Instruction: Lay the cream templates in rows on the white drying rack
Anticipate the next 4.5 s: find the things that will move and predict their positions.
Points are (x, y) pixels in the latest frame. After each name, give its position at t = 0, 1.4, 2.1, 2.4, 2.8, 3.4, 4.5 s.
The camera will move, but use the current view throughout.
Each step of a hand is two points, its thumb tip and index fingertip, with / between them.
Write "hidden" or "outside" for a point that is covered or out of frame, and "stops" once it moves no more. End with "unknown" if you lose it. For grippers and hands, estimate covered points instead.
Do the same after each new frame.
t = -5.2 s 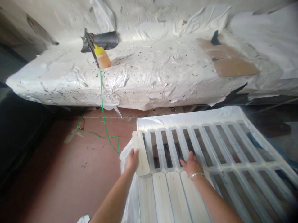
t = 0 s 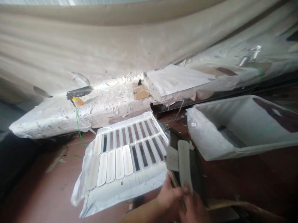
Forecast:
cream template with olive fabric: hidden (110, 146) (155, 124) (159, 121) (154, 122) (154, 122) (156, 125)
stack of olive pouches with cream templates: (184, 166) (98, 169) stops
left hand: (187, 195)/(180, 173) (104, 150)/(109, 152) (149, 125)/(150, 127) (154, 125)/(156, 128) (152, 124)/(152, 125) stops

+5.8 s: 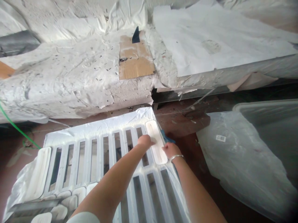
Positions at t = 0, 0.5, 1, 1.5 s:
left hand: (154, 143)/(149, 144) (159, 147)/(156, 133) (162, 154)/(157, 133) (163, 154)/(158, 133)
right hand: (163, 148)/(165, 150) (163, 147)/(164, 149) (164, 149)/(172, 150) (168, 139)/(166, 141)

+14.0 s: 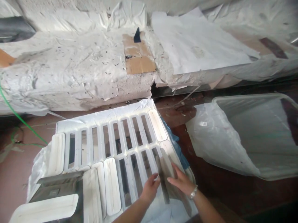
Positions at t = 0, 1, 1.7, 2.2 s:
cream template with olive fabric: (169, 177) (158, 161) (161, 168) (161, 168)
left hand: (159, 177)/(157, 174) (154, 163)/(155, 163) (155, 161)/(153, 166) (156, 162)/(154, 167)
right hand: (170, 177)/(171, 162) (155, 166)/(163, 155) (168, 174)/(168, 173) (169, 174)/(170, 175)

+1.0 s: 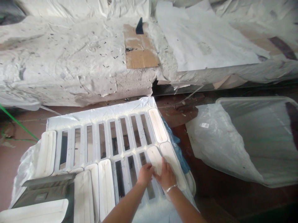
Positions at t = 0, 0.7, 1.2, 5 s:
cream template with olive fabric: (157, 164) (160, 172) (160, 171) (158, 166)
cream template with olive fabric: (35, 212) (35, 212) (35, 212) (143, 166)
left hand: (153, 166)/(154, 166) (154, 164)/(152, 169) (155, 165)/(152, 171) (137, 175)/(140, 175)
right hand: (154, 170)/(163, 158) (168, 178)/(168, 177) (169, 179)/(169, 179) (141, 180)/(150, 163)

